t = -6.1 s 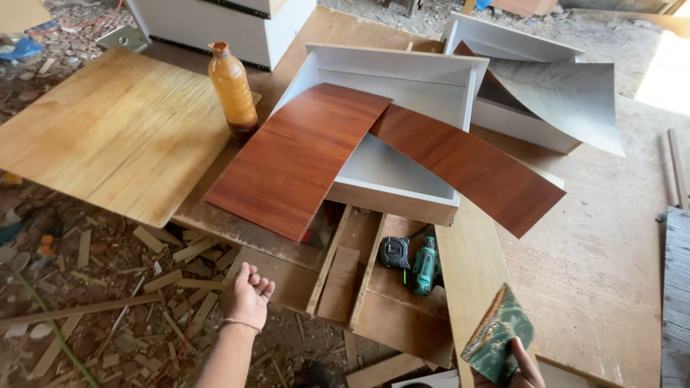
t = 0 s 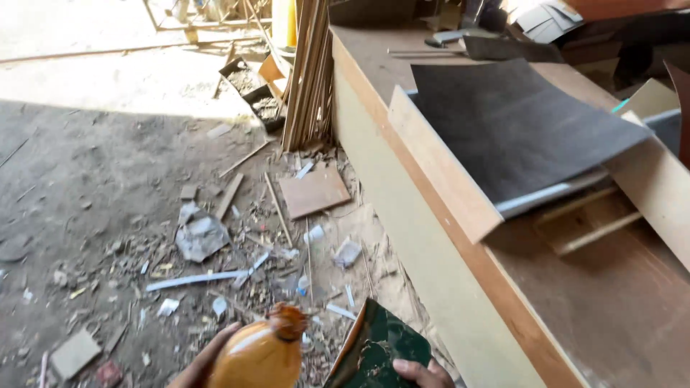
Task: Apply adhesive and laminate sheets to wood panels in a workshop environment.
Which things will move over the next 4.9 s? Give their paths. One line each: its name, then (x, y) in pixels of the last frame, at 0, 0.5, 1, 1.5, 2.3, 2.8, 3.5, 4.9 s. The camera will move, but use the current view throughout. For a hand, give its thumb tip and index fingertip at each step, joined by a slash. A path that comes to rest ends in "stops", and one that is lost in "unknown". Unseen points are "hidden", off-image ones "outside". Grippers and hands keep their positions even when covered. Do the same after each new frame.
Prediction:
green marbled glue spreader: (379, 347) (327, 271) (290, 182) (284, 130) (323, 107) (329, 105) (332, 45) (314, 242)
plastic bottle of amber glue: (259, 354) (272, 273) (274, 193) (256, 90) (360, 98) (374, 84) (356, 167) (363, 137)
left hand: outside/(238, 346) (193, 216)/(233, 163) (218, 104)/(264, 81) (264, 34)/(304, 36) (335, 18)/(348, 31) (331, 13)/(361, 18) (313, 50)/(350, 36) (308, 129)/(322, 117)
right hand: (403, 356)/(393, 337) (328, 278)/(346, 252) (292, 185)/(304, 181) (289, 129)/(301, 136) (323, 104)/(335, 120) (328, 101)/(340, 118) (317, 43)/(344, 46) (306, 237)/(321, 250)

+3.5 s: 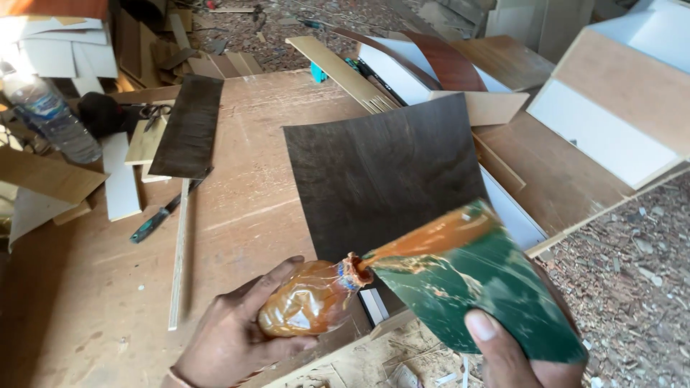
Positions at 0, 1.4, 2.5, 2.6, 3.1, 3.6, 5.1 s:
green marbled glue spreader: (474, 282) (552, 353) (503, 293) (523, 283) (523, 275) (505, 284) (581, 264)
plastic bottle of amber glue: (302, 304) (249, 284) stops
left hand: (313, 347)/(299, 258) (359, 373)/(345, 342) (429, 296)/(431, 296) (429, 294)/(430, 294) (428, 288)/(426, 290) (492, 262)/(487, 268) (485, 265)/(481, 266)
right hand: (477, 315)/(491, 256) (560, 364)/(551, 344) (515, 298)/(512, 289) (532, 294)/(530, 284) (532, 278)/(529, 271) (516, 284)/(512, 278) (581, 274)/(584, 269)

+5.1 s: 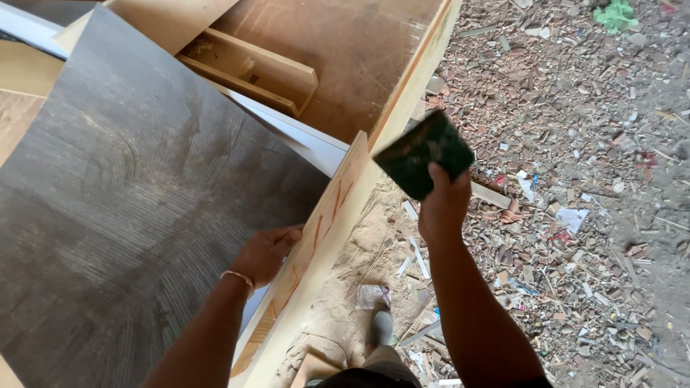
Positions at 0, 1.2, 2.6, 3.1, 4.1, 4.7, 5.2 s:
green marbled glue spreader: (423, 155) (382, 143) (333, 295) (322, 328) (384, 326) (503, 238) (443, 157)
left hand: (300, 233)/(308, 229) (284, 256)/(293, 253) (279, 303)/(291, 294) (247, 299)/(271, 302) (264, 297)/(284, 303) (320, 275)/(319, 289) (342, 238)/(334, 248)
right hand: (425, 170)/(431, 157) (401, 149)/(396, 143) (342, 303)/(343, 289) (330, 343)/(330, 323) (404, 344)/(394, 317) (546, 245)/(499, 215) (435, 195)/(430, 162)

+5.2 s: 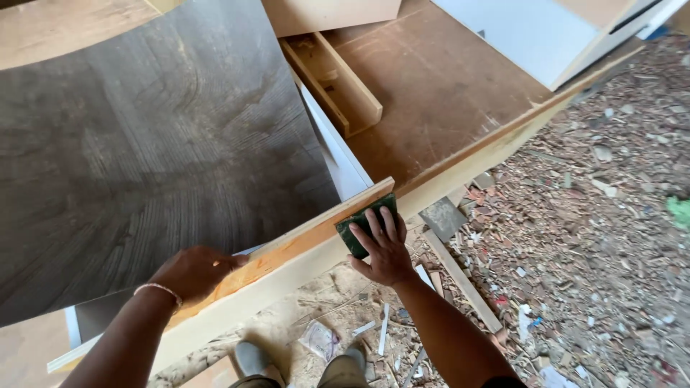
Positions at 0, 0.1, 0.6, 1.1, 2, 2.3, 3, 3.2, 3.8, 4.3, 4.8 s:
green marbled glue spreader: (367, 225) (368, 226) (376, 224) (348, 240) (350, 240) (348, 235) (340, 271) (338, 280) (346, 256) (341, 257) (337, 265)
left hand: (242, 261)/(236, 269) (244, 258)/(239, 266) (244, 260)/(247, 265) (241, 258)/(251, 260) (254, 260)/(249, 270) (246, 261)/(254, 262) (276, 254)/(255, 273) (281, 251)/(260, 268) (263, 248)/(283, 246) (290, 246)/(272, 262) (299, 230)/(291, 239)
right hand: (350, 256)/(354, 225) (355, 256)/(356, 225) (368, 253)/(364, 223) (333, 270)/(336, 240) (332, 270)/(336, 241) (331, 266)/(334, 237) (332, 302)/(326, 274) (331, 312)/(325, 283) (334, 291)/(332, 262) (323, 286)/(323, 256) (325, 297)/(325, 264)

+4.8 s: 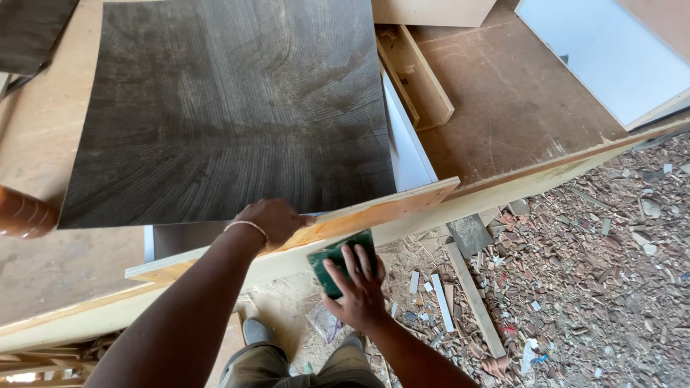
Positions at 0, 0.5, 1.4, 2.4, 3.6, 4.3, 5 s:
green marbled glue spreader: (343, 262) (340, 251) (312, 266) (294, 272) (267, 268) (261, 259) (280, 277)
left hand: (310, 224)/(301, 231) (263, 254)/(250, 264) (271, 246)/(254, 260) (261, 244)/(255, 251) (284, 231)/(256, 239) (311, 220)/(279, 217) (331, 251)/(293, 247)
right hand: (327, 291)/(332, 260) (316, 288)/(326, 253) (293, 296)/(297, 264) (272, 305)/(276, 270) (242, 303)/(250, 271) (233, 285)/(243, 254) (256, 311)/(269, 276)

